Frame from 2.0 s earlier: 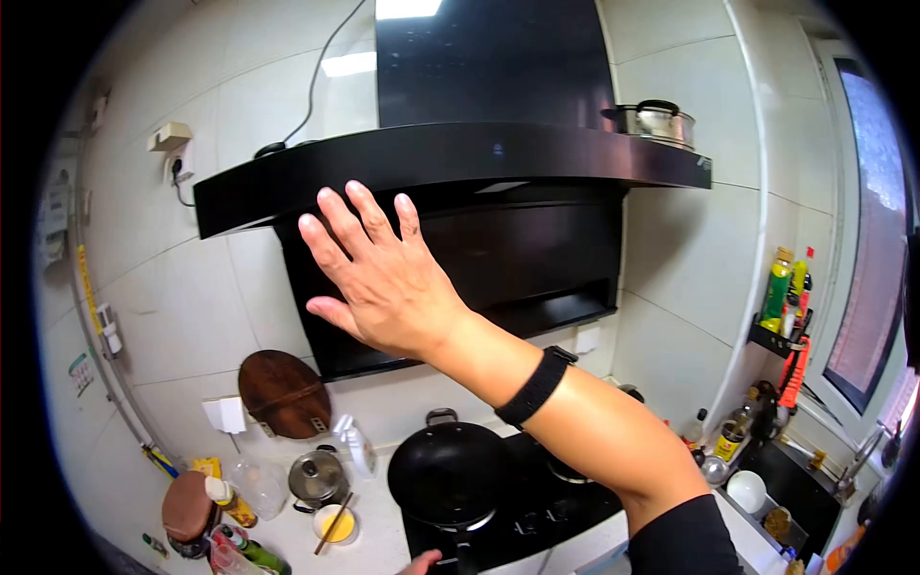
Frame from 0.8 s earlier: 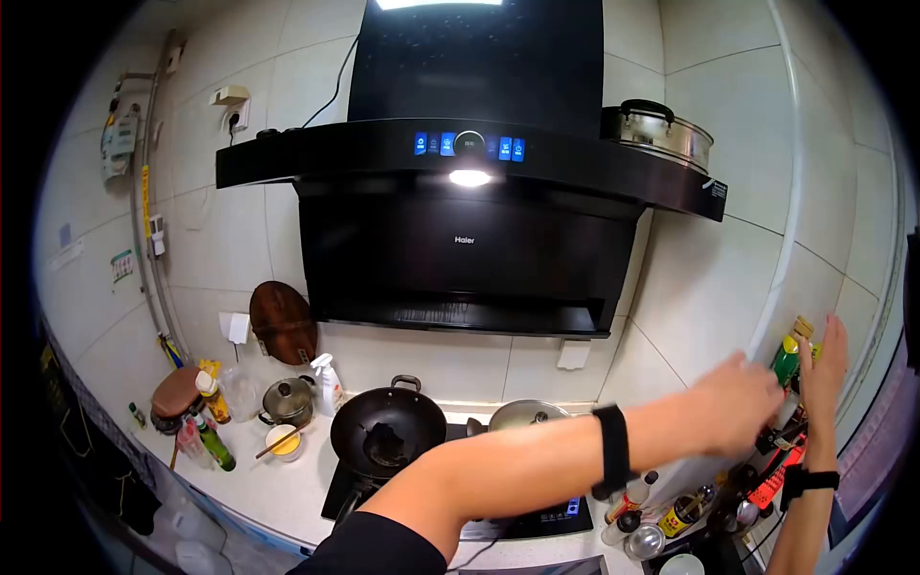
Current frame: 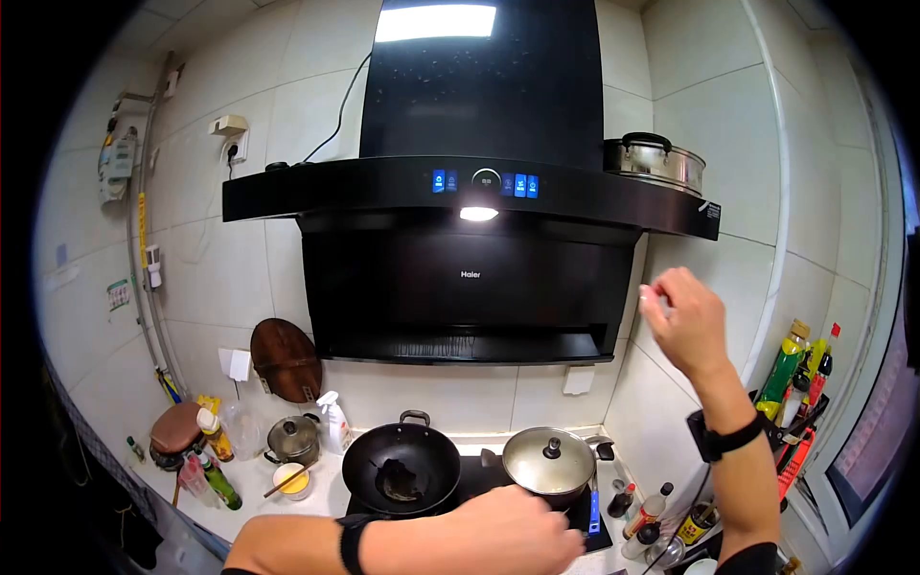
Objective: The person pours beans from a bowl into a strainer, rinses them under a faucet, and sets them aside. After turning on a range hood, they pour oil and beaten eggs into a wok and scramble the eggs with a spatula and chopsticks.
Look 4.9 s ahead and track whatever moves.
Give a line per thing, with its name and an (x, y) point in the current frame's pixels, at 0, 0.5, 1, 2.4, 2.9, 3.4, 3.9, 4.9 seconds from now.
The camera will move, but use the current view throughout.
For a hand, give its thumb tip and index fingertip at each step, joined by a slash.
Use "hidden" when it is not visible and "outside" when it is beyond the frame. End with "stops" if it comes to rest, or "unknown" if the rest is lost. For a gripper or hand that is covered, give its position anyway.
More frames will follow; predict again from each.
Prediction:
left hand: (566, 558)/(534, 552) (320, 543)/(288, 541) (272, 528)/(255, 535) (388, 549)/(391, 559) (394, 551)/(401, 558) stops
right hand: (650, 291)/(663, 297) (516, 235)/(529, 192) (493, 258)/(504, 207) (371, 563)/(372, 563) (372, 556)/(374, 562) (462, 479)/(469, 465) (480, 230)/(485, 176) (477, 231)/(474, 176)

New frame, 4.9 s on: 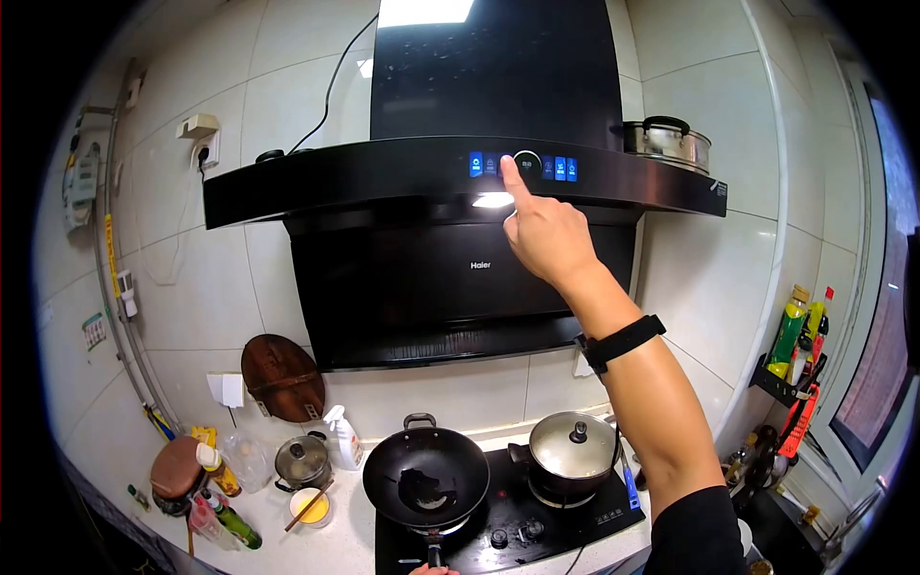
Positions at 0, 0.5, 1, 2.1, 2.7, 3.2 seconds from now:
left hand: (445, 569)/outside (444, 569)/outside (443, 569)/outside (445, 571)/outside (171, 478)/(129, 434) (361, 210)/(339, 129)
right hand: (521, 218)/(514, 158) (543, 273)/(541, 215) (517, 229)/(517, 168) (455, 237)/(449, 171) (212, 310)/(192, 237) (636, 207)/(657, 156)

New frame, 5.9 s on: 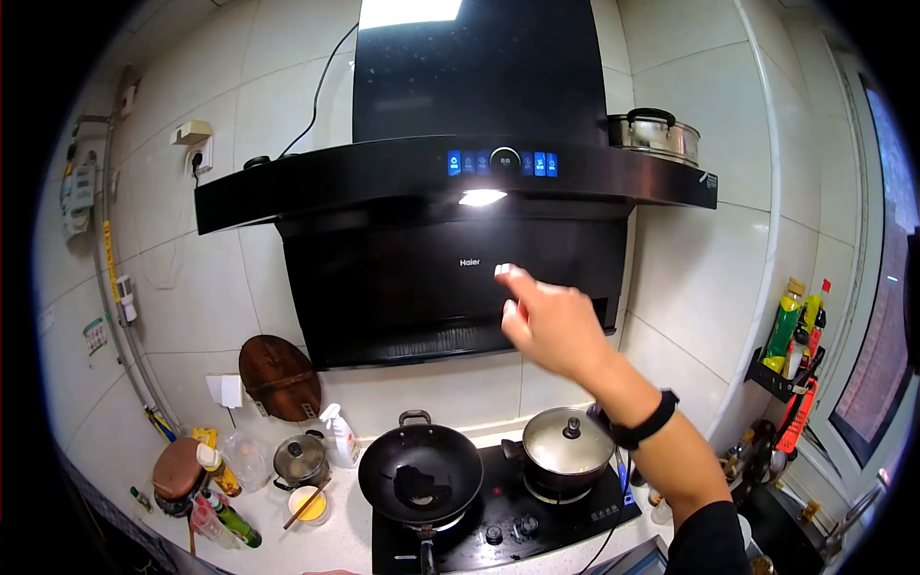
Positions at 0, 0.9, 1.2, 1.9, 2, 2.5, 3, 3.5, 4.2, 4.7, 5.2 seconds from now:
left hand: outside (417, 572)/outside (429, 574)/outside (441, 563)/(449, 563) (445, 558)/(450, 560) (457, 542)/(461, 551) (458, 571)/(457, 563) (456, 543)/(462, 540) (450, 561)/(452, 552) (434, 561)/(436, 554) (439, 563)/(442, 556)
right hand: (510, 328)/(503, 299) outside outside outside/(440, 574) outside/(429, 571) (431, 563)/(435, 563) outside (443, 564)/(447, 561) (436, 574)/(436, 567) outside/(433, 571) outside

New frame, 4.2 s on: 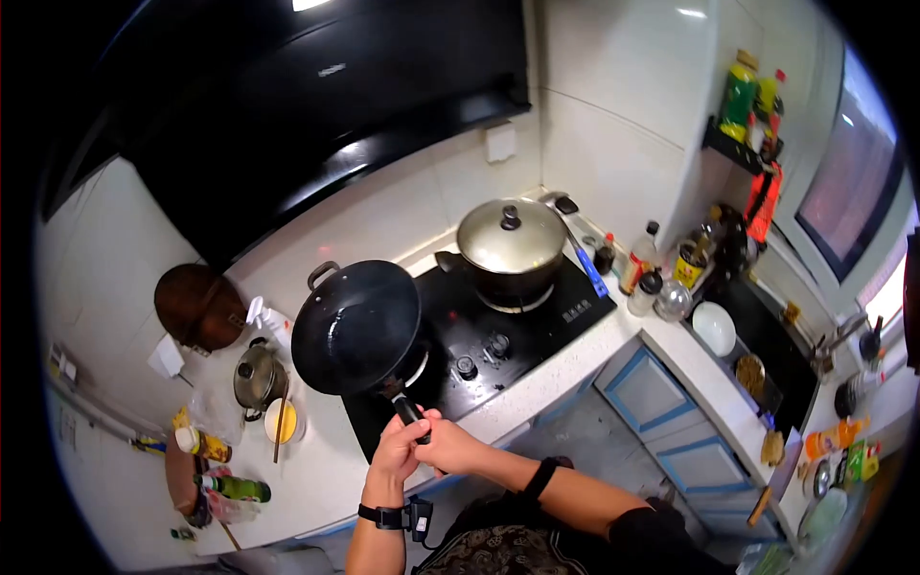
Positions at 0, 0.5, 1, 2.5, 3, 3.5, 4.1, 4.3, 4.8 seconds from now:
black wok: (358, 328) (378, 336) (376, 334) (362, 328) stops
pair of brown wooden chopsticks: (280, 423) (280, 423) hidden (281, 421) (289, 416) (320, 452) (296, 443) (306, 444) (344, 410)
left hand: (425, 424)/(423, 412) (412, 429)/(412, 418) (417, 429)/(418, 418) (283, 460)/(279, 464) (286, 449)/(293, 454) (310, 498)/(320, 503) (276, 441)/(281, 440) (284, 436)/(287, 429) (280, 454)/(287, 443)
right hand: (416, 448)/(414, 438) (421, 449)/(417, 440) (424, 464)/(419, 458) (424, 431)/(426, 439) (417, 419)/(429, 395) (326, 498)/(308, 481) (305, 474)/(287, 465) (306, 466)/(298, 459) (340, 433)/(333, 423)

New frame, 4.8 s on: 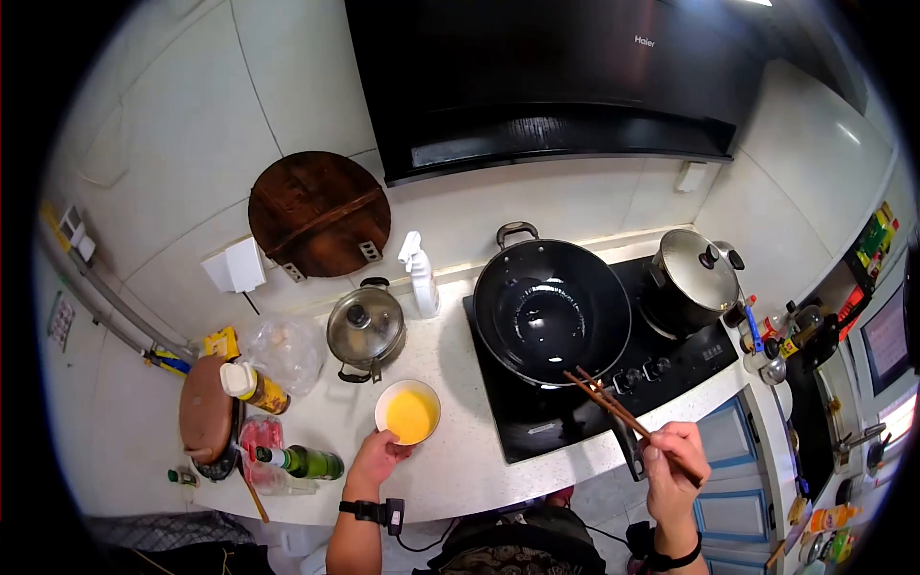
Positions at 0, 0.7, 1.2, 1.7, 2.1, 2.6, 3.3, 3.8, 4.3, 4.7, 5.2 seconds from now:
small white bowl: (407, 413) (485, 335) (511, 311) (522, 278) (581, 241) (592, 238) (602, 255) (572, 258) (551, 258) (553, 254) (562, 266)
pair of brown wooden chopsticks: (630, 421) (718, 372) (734, 383) (733, 386) (726, 381) (710, 369) (658, 348) (623, 334) (594, 329) (595, 324) (620, 346)
left hand: (394, 436)/(402, 422) (453, 358)/(460, 351) (482, 322)/(464, 304) (483, 277)/(483, 240) (535, 254)/(559, 210) (542, 248)/(572, 207) (552, 266)/(581, 226) (525, 280)/(541, 237) (509, 285)/(519, 240) (514, 282)/(523, 237) (529, 291)/(536, 249)
right hand: (647, 450)/(653, 439) (729, 389)/(733, 378) (737, 399)/(743, 389) (735, 403)/(742, 393) (739, 399)/(736, 389) (721, 388)/(720, 377) (665, 354)/(660, 346) (622, 335)/(617, 330) (604, 332)/(596, 327) (607, 334)/(602, 327) (624, 351)/(617, 345)

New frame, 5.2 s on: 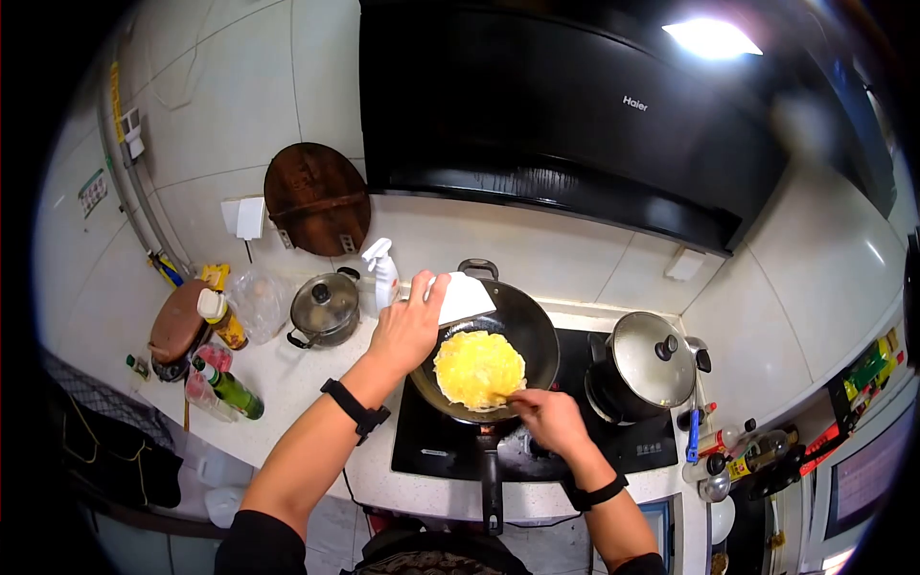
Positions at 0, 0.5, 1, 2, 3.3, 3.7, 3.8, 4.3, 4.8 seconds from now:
small white bowl: (460, 298) (465, 314) (479, 284) (468, 307) (354, 372) (351, 399) stops
pair of brown wooden chopsticks: (513, 398) (535, 373) (557, 378) (530, 372) (527, 379) (525, 393) (526, 395) (544, 395) (547, 387)
left hand: (427, 311)/(442, 276) (430, 327)/(444, 290) (439, 300)/(458, 261) (435, 315)/(436, 276) (343, 390)/(352, 381) (344, 414)/(348, 407) (344, 411)/(346, 406) (417, 484)/(422, 477) (472, 506)/(476, 522)
right hand: (514, 403)/(512, 396) (545, 377)/(544, 370) (571, 384)/(570, 376) (536, 377)/(536, 369) (538, 386)/(540, 379) (538, 403)/(540, 397) (540, 406)/(542, 400) (559, 405)/(561, 398) (563, 397)/(564, 390)

